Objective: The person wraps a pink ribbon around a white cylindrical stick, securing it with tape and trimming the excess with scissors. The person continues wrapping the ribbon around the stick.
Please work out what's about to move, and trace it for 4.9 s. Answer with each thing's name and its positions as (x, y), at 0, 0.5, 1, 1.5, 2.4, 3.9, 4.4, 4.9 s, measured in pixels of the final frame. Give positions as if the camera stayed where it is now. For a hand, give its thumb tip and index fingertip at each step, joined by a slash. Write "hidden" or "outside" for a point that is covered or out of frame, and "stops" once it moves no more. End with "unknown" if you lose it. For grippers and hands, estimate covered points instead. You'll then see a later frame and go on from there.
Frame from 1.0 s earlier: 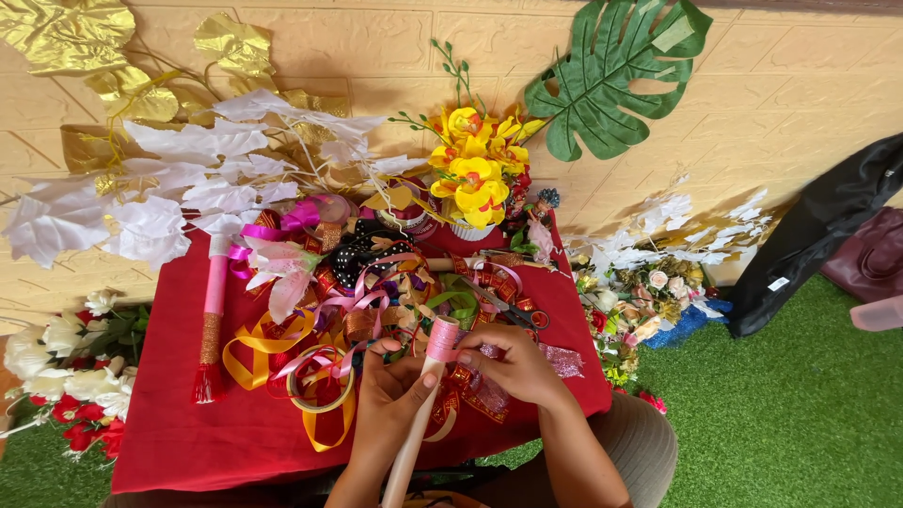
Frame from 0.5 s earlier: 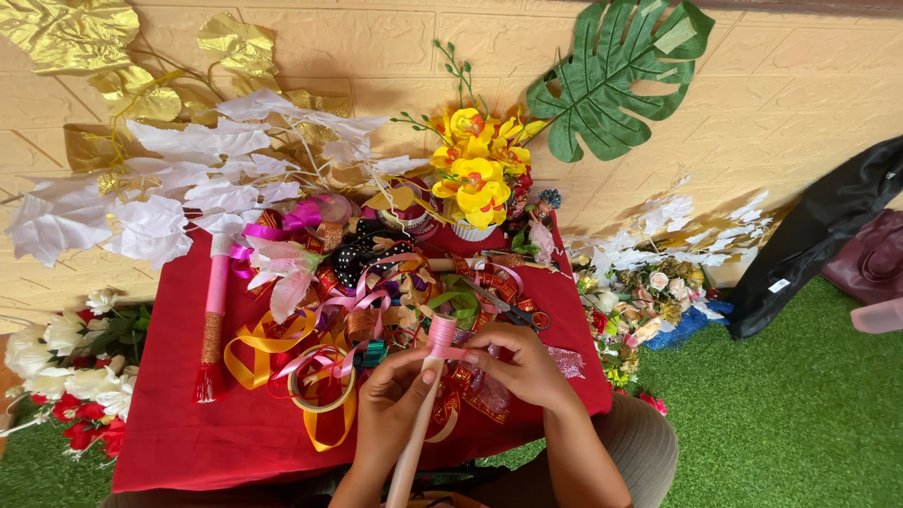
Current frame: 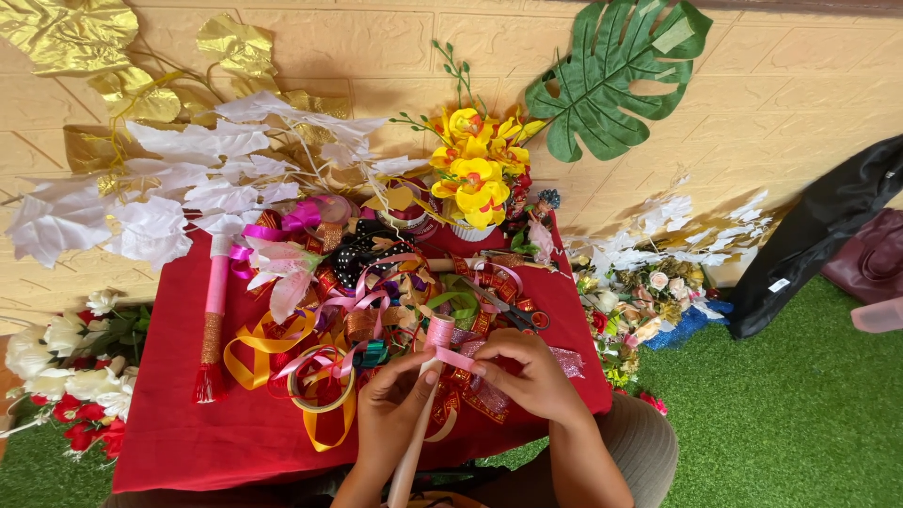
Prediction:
left hand: (433, 377)/(432, 354) (435, 378)/(431, 354) (429, 378)/(398, 369) (427, 374)/(421, 363) (429, 368)/(416, 365) (452, 384)/(433, 370) (453, 382)/(448, 365) (432, 364)/(457, 380)

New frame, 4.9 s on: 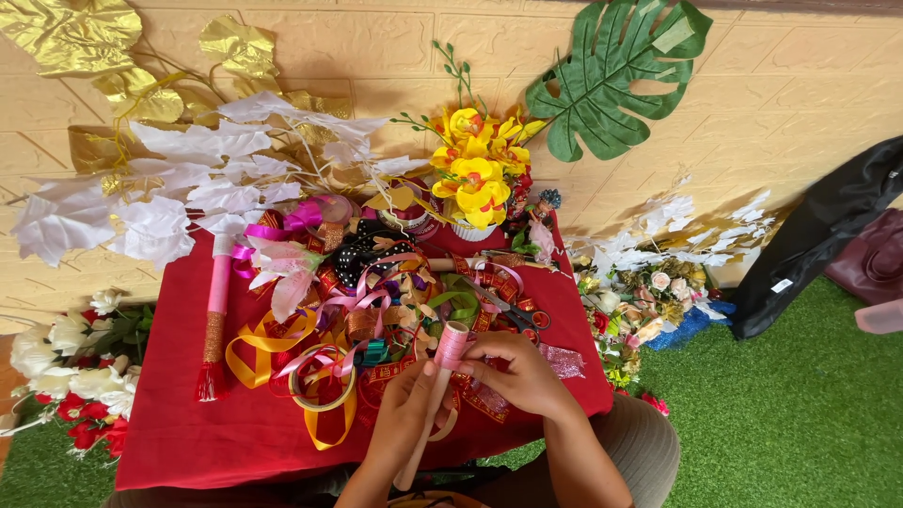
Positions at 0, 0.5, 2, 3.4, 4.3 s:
left hand: (433, 364)/(458, 380) (441, 367)/(453, 398) (440, 364)/(458, 366) (445, 369)/(452, 359) (423, 358)/(445, 388)

